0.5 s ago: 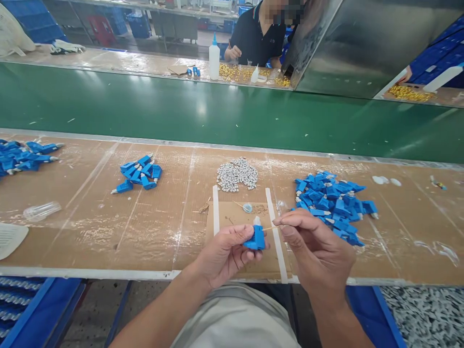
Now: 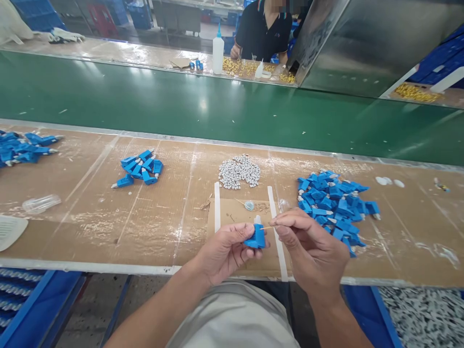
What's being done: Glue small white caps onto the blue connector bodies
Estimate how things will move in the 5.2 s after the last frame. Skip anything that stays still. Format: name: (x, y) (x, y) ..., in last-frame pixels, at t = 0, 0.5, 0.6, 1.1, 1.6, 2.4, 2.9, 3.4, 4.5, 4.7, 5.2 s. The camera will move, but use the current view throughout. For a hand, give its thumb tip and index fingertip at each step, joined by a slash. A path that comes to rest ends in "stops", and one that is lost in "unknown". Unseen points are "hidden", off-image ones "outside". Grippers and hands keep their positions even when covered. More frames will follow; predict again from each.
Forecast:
blue connector body: (256, 237) (256, 239) (254, 238) (248, 233) (225, 222) (192, 227) (213, 232) (195, 238) (256, 218) (257, 218) (253, 215)
thin wooden glue stick: (268, 227) (267, 229) (273, 228) (273, 230) (266, 218) (210, 196) hidden hidden hidden hidden hidden
small white cap: hidden hidden hidden hidden hidden hidden hidden hidden (270, 213) (266, 211) (260, 210)
left hand: (256, 227)/(263, 237) (257, 230)/(264, 239) (255, 228)/(263, 237) (249, 224)/(256, 227) (224, 216)/(231, 215) (187, 221)/(196, 217) (207, 228)/(208, 231) (197, 227)/(205, 225) (254, 208)/(261, 212) (255, 209)/(262, 212) (255, 209)/(260, 203)
right hand: (279, 226)/(277, 225) (279, 230)/(273, 230) (287, 229)/(287, 228) (287, 233)/(285, 230) (274, 219)/(270, 216) (221, 185)/(221, 191) unknown

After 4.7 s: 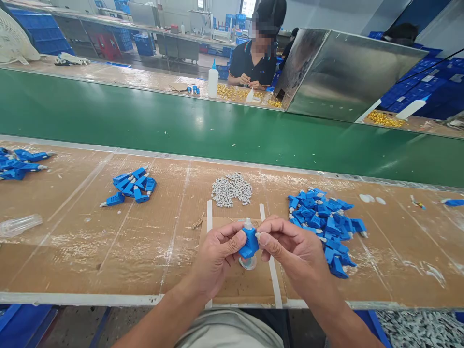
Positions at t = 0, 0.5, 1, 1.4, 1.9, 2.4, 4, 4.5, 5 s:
blue connector body: (249, 242) (246, 238) (242, 237) (247, 242) (249, 247) (229, 236) hidden hidden hidden
small white cap: (257, 235) (252, 233) (248, 232) (253, 233) (243, 230) (232, 227) hidden hidden hidden
left hand: (247, 233)/(254, 235) (247, 232)/(253, 224) (242, 234)/(250, 228) (245, 230)/(257, 244) (249, 234)/(256, 252) (230, 232)/(244, 234) (293, 283)/(303, 273) (297, 243)/(283, 210) (240, 211)/(249, 206)
right hand: (260, 236)/(257, 238) (256, 236)/(254, 238) (250, 237)/(250, 241) (260, 233)/(252, 224) (255, 239)/(246, 233) (265, 235)/(239, 221) unknown

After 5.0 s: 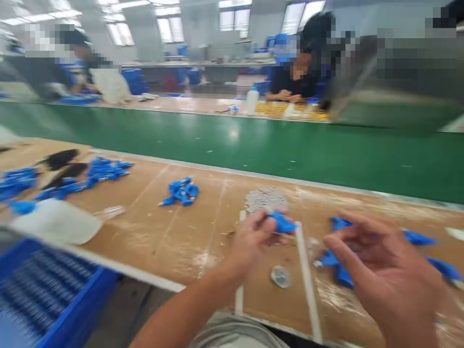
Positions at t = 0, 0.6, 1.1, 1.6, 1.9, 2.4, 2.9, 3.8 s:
blue connector body: (281, 223) (280, 233) (268, 241) (267, 243) (272, 250) (291, 268) (293, 269) (284, 262)
thin wooden glue stick: hidden (302, 249) (296, 271) (292, 274) (298, 274) (326, 263) (309, 262) (312, 265)
left hand: (286, 222)/(296, 218) (287, 240)/(283, 222) (269, 235)/(270, 230) (267, 241)/(272, 229) (273, 247)/(275, 243) (292, 257)/(298, 265) (293, 258)/(297, 266) (283, 253)/(284, 258)
right hand: (334, 242)/(348, 222) (310, 263)/(303, 251) (304, 273)/(302, 275) (300, 275)/(294, 277) (310, 272)/(306, 276) (345, 261)/(343, 260) (326, 265)/(324, 260) (333, 269)/(331, 268)

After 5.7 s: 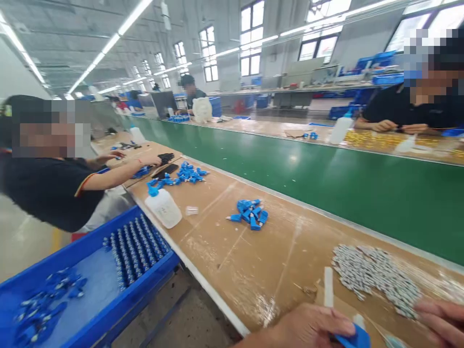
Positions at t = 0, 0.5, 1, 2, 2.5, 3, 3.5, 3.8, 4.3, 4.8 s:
blue connector body: (355, 337) (374, 341) (400, 346) outside outside outside outside outside outside outside

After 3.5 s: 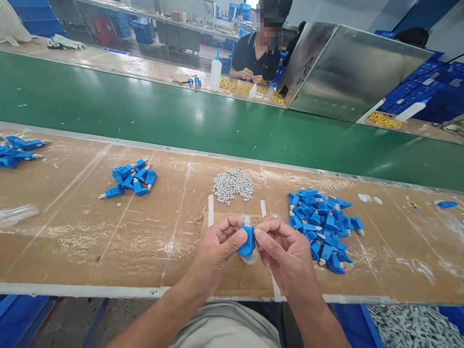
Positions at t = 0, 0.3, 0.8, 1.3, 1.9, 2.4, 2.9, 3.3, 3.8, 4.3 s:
blue connector body: (247, 241) (246, 240) (248, 244) (248, 245) (134, 175) (117, 181) (98, 189) stops
blue connector body: hidden hidden hidden hidden hidden hidden hidden (283, 189) (282, 223) (227, 222)
left hand: (248, 230)/(248, 227) (246, 231)/(245, 228) (248, 234)/(248, 234) (253, 238)/(252, 239) (155, 178)/(148, 180) unknown
right hand: (258, 233)/(257, 238) (254, 232)/(253, 237) (256, 237)/(261, 243) (257, 241)/(264, 247) (307, 226)/(308, 232) (287, 191)/(293, 191) unknown

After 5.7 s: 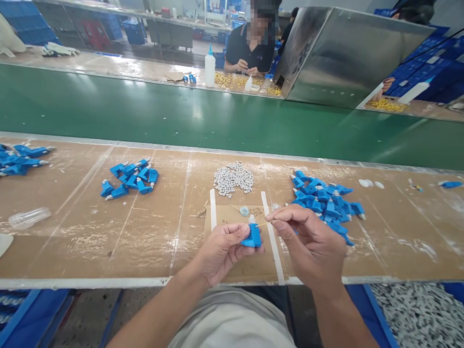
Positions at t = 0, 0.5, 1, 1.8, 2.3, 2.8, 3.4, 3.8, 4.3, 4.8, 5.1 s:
blue connector body: (252, 236) (251, 237) (243, 232) (213, 230) (212, 229) (226, 222) (260, 223) (257, 221) (245, 214) (247, 215) (259, 226)
thin wooden glue stick: (264, 223) (261, 225) (266, 227) (223, 199) hidden hidden (279, 217) (280, 214) (281, 210) (278, 219) hidden
small white cap: hidden hidden hidden hidden hidden hidden (293, 209) (287, 210) (297, 201) (291, 210) (278, 221)
left hand: (252, 226)/(261, 236) (251, 226)/(259, 238) (242, 225)/(249, 231) (210, 223)/(218, 224) (212, 226)/(212, 222) (225, 218)/(226, 212) (259, 215)/(264, 217) (255, 213)/(257, 215) (249, 211)/(247, 203) (255, 210)/(251, 206) (261, 216)/(263, 218)
right hand: (277, 222)/(274, 220) (273, 223)/(269, 223) (279, 225)/(277, 226) (231, 196)/(230, 201) (223, 193)/(224, 187) (275, 188)/(262, 190) (296, 211)/(289, 206) (290, 210)/(284, 206) (308, 205)/(290, 201) (300, 214)/(288, 210) (280, 221)/(276, 220)

